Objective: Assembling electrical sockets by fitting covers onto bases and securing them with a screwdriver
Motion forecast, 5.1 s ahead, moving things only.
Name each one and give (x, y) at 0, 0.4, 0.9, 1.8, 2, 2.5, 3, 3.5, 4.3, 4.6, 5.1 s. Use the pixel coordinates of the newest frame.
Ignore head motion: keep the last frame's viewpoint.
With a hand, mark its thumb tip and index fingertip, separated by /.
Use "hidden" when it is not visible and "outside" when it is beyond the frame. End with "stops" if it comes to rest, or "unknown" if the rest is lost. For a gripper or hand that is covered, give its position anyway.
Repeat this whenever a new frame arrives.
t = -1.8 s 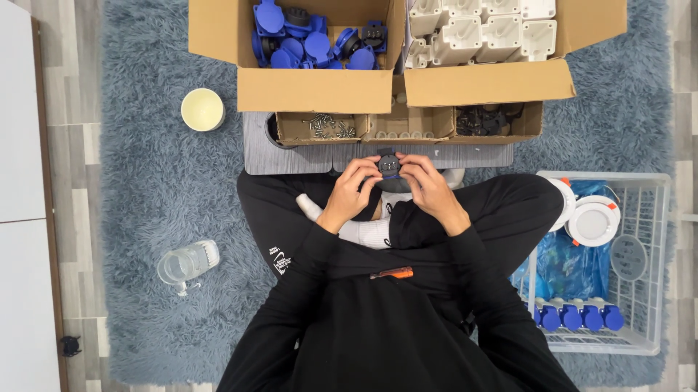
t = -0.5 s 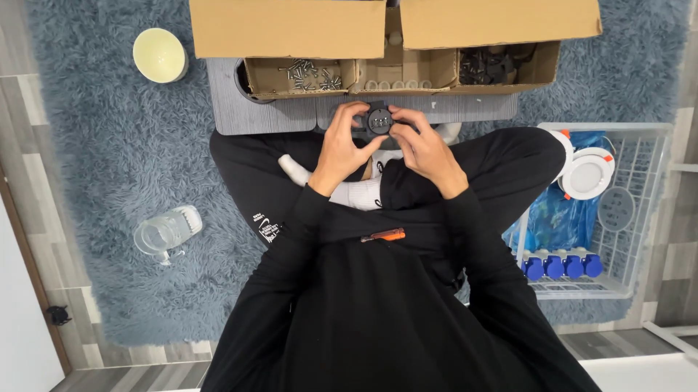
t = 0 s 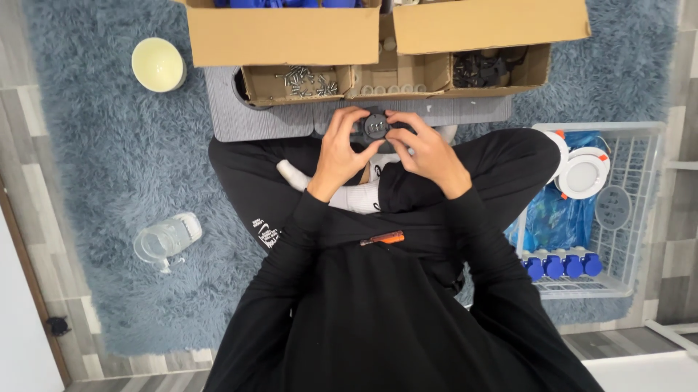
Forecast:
blue socket cover with black insert: (375, 125) (362, 159) (345, 175) (344, 155) (349, 164) (369, 172) (369, 171) (351, 170) (344, 167) stops
white socket base: outside outside outside (398, 150) (381, 160) (390, 172) (386, 172) (361, 159) (354, 157) stops
left hand: (381, 140)/(367, 112) (371, 175)/(357, 140) (357, 193)/(340, 154) (352, 173)/(332, 135) (368, 185)/(351, 143) (381, 190)/(375, 159) (384, 197)/(373, 152) (358, 159)/(356, 132) (352, 155)/(354, 132) stops
right hand: (388, 136)/(387, 135) outside outside (388, 173)/(406, 118) (370, 181)/(373, 138) (376, 184)/(375, 151) (374, 182)/(375, 150) (371, 190)/(363, 147) (371, 41)/(378, 38) (372, 30)/(383, 23) (391, 20)/(395, 12)

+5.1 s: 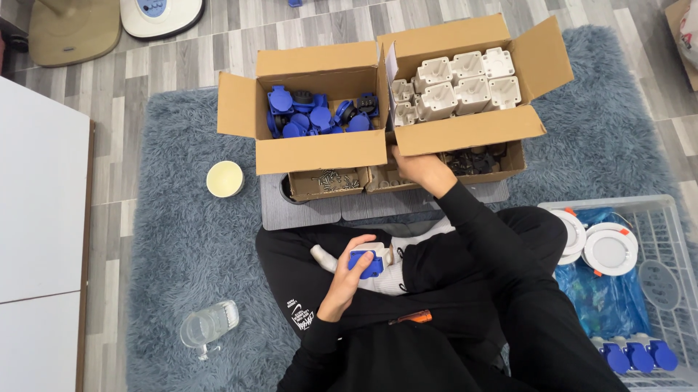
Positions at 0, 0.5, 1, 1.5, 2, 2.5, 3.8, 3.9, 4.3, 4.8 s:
blue socket cover with black insert: (366, 264) (367, 263) (361, 262) (356, 258) (358, 259) (360, 260) (386, 273) (386, 273) (361, 243) (377, 218)
white socket base: (372, 252) (372, 251) (369, 251) (363, 248) (365, 247) (366, 248) (383, 255) (383, 255) (367, 233) (376, 221)
orange-handled screwdriver: (414, 317) (414, 317) (414, 317) (414, 317) (414, 317) (414, 317) (414, 317) (414, 317) (414, 317) (407, 329)
small grey plastic cable gland: hidden (396, 169) (407, 208) (384, 255) (382, 250) (385, 253) hidden hidden hidden hidden
left hand: (372, 252)/(375, 235) (372, 252)/(374, 237) (365, 249)/(369, 234) (360, 245)/(362, 231) (362, 247)/(363, 233) (367, 247)/(368, 232) (404, 272)/(383, 239) (405, 273)/(385, 240) (378, 244)/(367, 221) (389, 229)/(374, 202)
right hand: (401, 161)/(403, 156) (398, 176)/(394, 163) (407, 216)/(399, 205) (385, 261)/(380, 253) (387, 255)/(380, 248) (387, 257)/(383, 250) (396, 241)/(385, 253) (397, 241)/(385, 252) (395, 270)/(396, 276) (422, 339)/(418, 337)

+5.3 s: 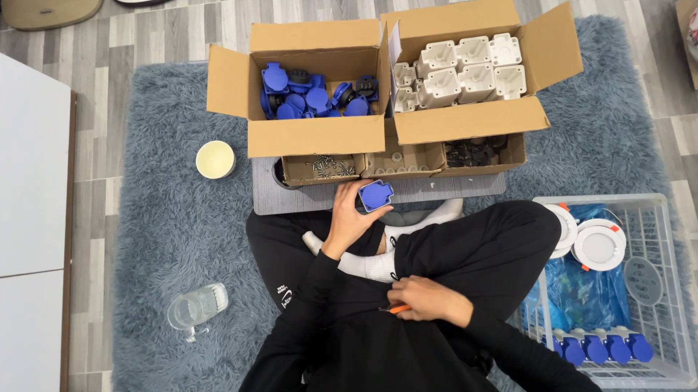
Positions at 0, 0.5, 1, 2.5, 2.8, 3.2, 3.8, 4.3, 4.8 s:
orange-handled screwdriver: (397, 309) (427, 226) (377, 157) (421, 150) (422, 150) (422, 153) (429, 154) (433, 158) (436, 166)
small metal screw: hidden hidden hidden (337, 157) (339, 158) (338, 162) (343, 166) (347, 172) (368, 190)
left hand: (389, 210)/(371, 182) (390, 209)/(369, 182) (385, 209)/(364, 179) (340, 161)/(339, 151) (335, 159)/(338, 154) (338, 164)/(338, 157) (340, 167)/(343, 164) (342, 173)/(347, 169) (369, 191)/(374, 183)
right hand: (402, 316)/(400, 305) (431, 230)/(421, 220) (383, 164)/(395, 147) (451, 144)/(465, 135) (452, 144)/(467, 136) (453, 146)/(465, 137) (462, 146)/(476, 136) (464, 151)/(479, 138) (451, 166)/(480, 125)

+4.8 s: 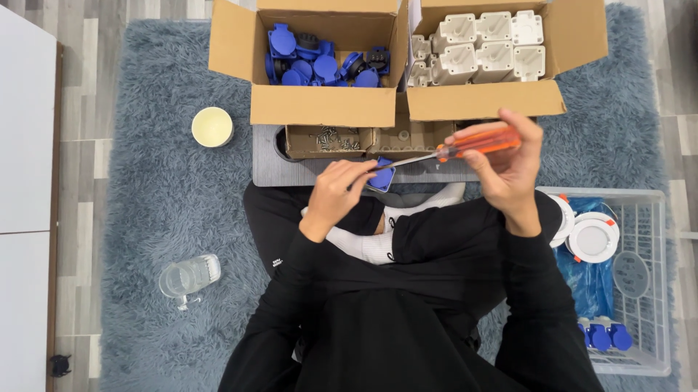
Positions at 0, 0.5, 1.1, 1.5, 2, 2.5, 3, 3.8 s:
orange-handled screwdriver: (454, 149) (453, 129) (423, 137) (413, 132) (410, 133) (407, 134) stops
small metal screw: (373, 170) (398, 159) (388, 168) hidden hidden hidden hidden hidden
left hand: (372, 171)/(378, 163) (389, 191)/(381, 156) stops
right hand: (464, 151)/(501, 108) (460, 122)/(490, 81) (423, 138)/(429, 94) (402, 133)/(407, 93) (419, 138)/(397, 95) (397, 133)/(396, 94) (392, 139)/(389, 100) (388, 140)/(390, 97)

